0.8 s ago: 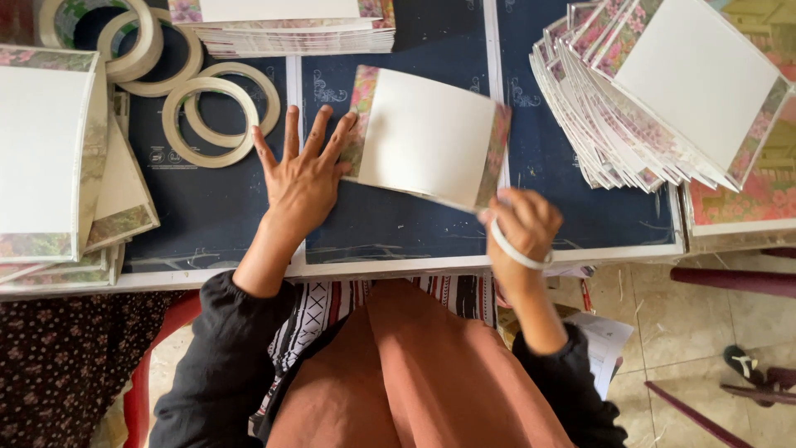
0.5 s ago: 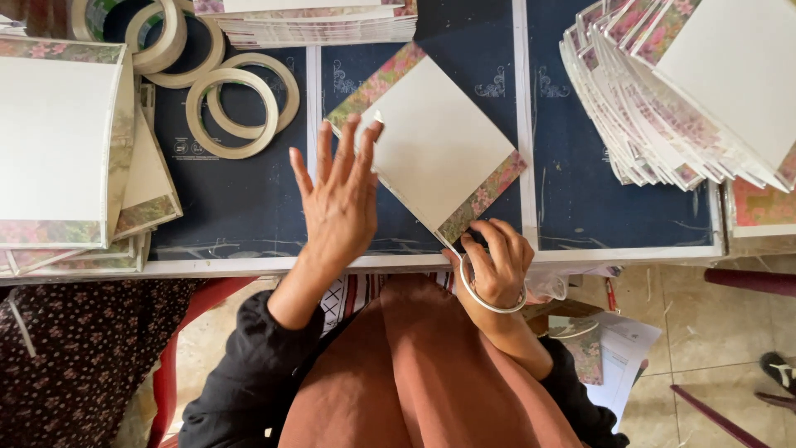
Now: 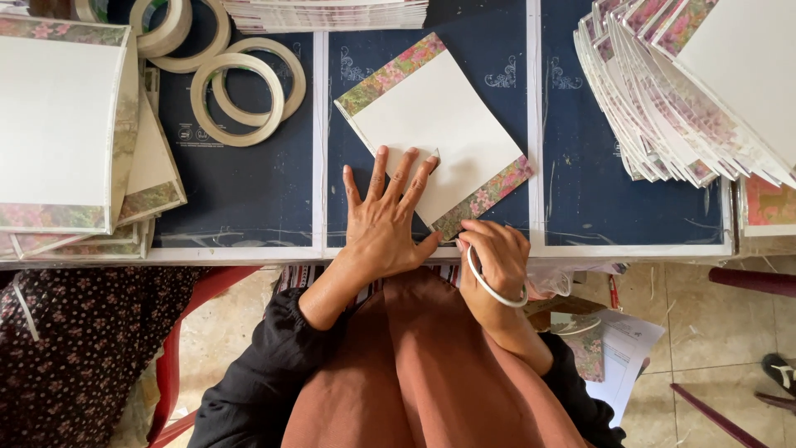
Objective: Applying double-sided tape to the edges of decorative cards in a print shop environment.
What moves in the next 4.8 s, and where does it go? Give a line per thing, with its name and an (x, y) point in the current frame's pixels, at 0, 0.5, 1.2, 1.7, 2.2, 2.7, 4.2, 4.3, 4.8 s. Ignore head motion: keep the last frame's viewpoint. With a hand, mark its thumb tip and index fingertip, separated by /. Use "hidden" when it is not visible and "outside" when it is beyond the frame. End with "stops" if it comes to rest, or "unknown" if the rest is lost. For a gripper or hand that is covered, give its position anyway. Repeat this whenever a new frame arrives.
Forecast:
white card with floral borders: (433, 137) (433, 135) (461, 144) (472, 165) (472, 161) (472, 161) (426, 145) stops
thin white tape roll: (498, 276) (529, 237) (487, 279) (469, 270) (491, 271) (526, 253) (482, 281) (484, 274) (533, 235)
left hand: (436, 240)/(432, 158) (446, 239)/(431, 155) (379, 200)/(399, 154) (409, 242)/(404, 167) (420, 243)/(407, 170) (434, 242)/(413, 167) (430, 238)/(443, 185) (429, 241)/(440, 185) (436, 242)/(435, 181)
right hand: (458, 239)/(460, 234) (494, 205)/(492, 204) (438, 252)/(452, 241) (425, 239)/(427, 238) (448, 234)/(450, 232) (489, 209)/(495, 213) (438, 246)/(443, 240) (445, 240)/(446, 236) (492, 203)/(491, 206)

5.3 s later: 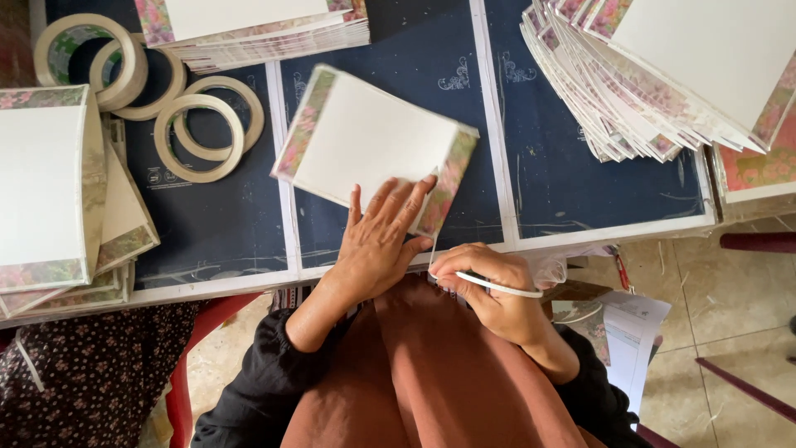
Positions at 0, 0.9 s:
thin white tape roll: (499, 284) (502, 201)
left hand: (434, 243)/(426, 175) (449, 232)/(453, 192)
right hand: (441, 266)/(440, 268) (465, 171)/(465, 179)

